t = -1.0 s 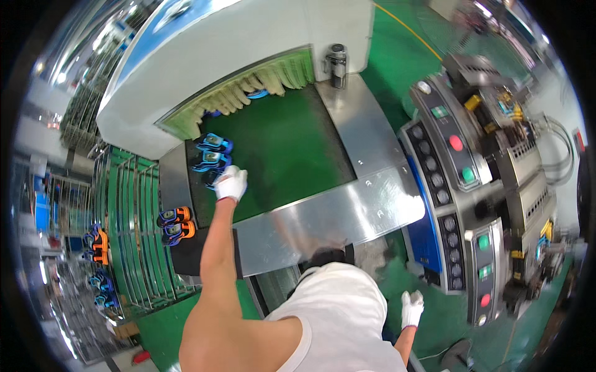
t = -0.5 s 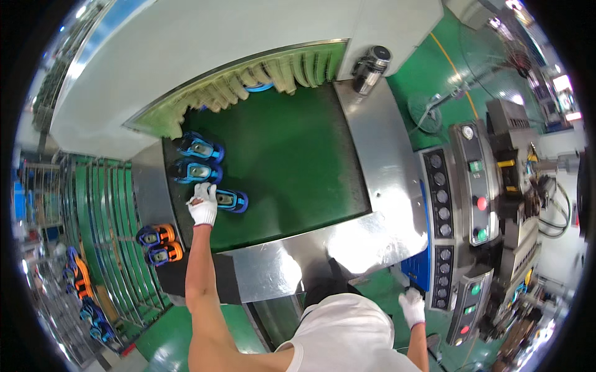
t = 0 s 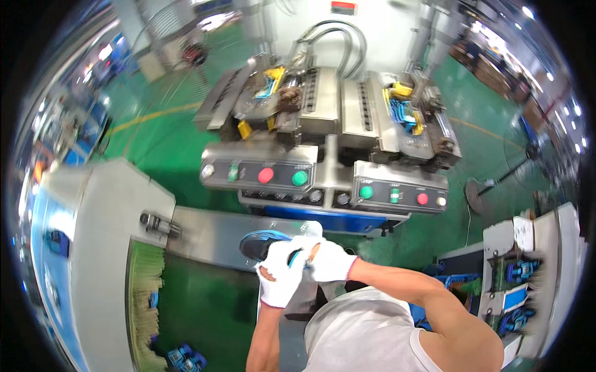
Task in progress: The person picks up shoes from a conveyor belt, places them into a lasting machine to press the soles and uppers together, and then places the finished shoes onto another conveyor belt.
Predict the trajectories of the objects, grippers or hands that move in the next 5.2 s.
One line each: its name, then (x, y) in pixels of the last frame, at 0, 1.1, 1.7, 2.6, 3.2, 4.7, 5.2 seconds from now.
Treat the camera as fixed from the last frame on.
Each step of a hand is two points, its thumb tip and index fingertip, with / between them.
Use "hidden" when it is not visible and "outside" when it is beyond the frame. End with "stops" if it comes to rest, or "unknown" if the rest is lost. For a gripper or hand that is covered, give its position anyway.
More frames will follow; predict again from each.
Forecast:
black and blue sneaker: (272, 246) (450, 177) (393, 120) (414, 106) stops
black and blue sneaker: (402, 112) (406, 117) (281, 276) (281, 267) stops
black and blue sneaker: (193, 363) (193, 363) (193, 363) (197, 364) (243, 317) (353, 163) (353, 159)
left hand: (299, 255)/(293, 246) (405, 123)/(401, 122) (289, 287)/(262, 287) (195, 361)/(186, 368) (234, 318)/(234, 319) (262, 147)/(253, 131) (274, 124)/(265, 110)
right hand: (301, 266)/(298, 252) (446, 202)/(448, 197) (391, 119)/(397, 121) (394, 216)/(392, 192) (275, 311)/(262, 290) (381, 179)/(369, 167) (375, 180)/(364, 175)

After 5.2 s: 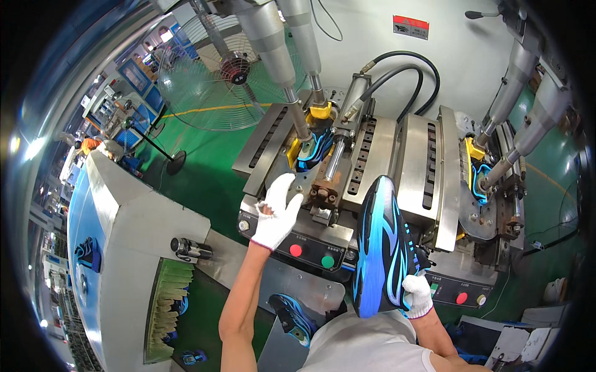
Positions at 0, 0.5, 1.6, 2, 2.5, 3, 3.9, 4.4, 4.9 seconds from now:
black and blue sneaker: (294, 319) (294, 319) (294, 319) (294, 319) (293, 318) (323, 331) hidden hidden hidden
black and blue sneaker: (386, 247) (404, 248) (321, 150) (291, 171) (294, 161) stops
black and blue sneaker: (316, 149) (315, 145) (261, 340) (269, 341) (271, 328) (292, 324) outside hidden hidden
left hand: (300, 197)/(292, 178) (318, 156)/(297, 139) (267, 350)/(251, 352) (292, 341)/(277, 349) (291, 339)/(280, 337) (298, 342)/(288, 338) outside/(507, 370) (395, 347)/(390, 338) outside
right hand: (398, 285)/(391, 271) (411, 297)/(409, 272) (319, 147)/(325, 148) (298, 176)/(303, 155) (304, 323)/(309, 298) (326, 339)/(344, 324) unknown

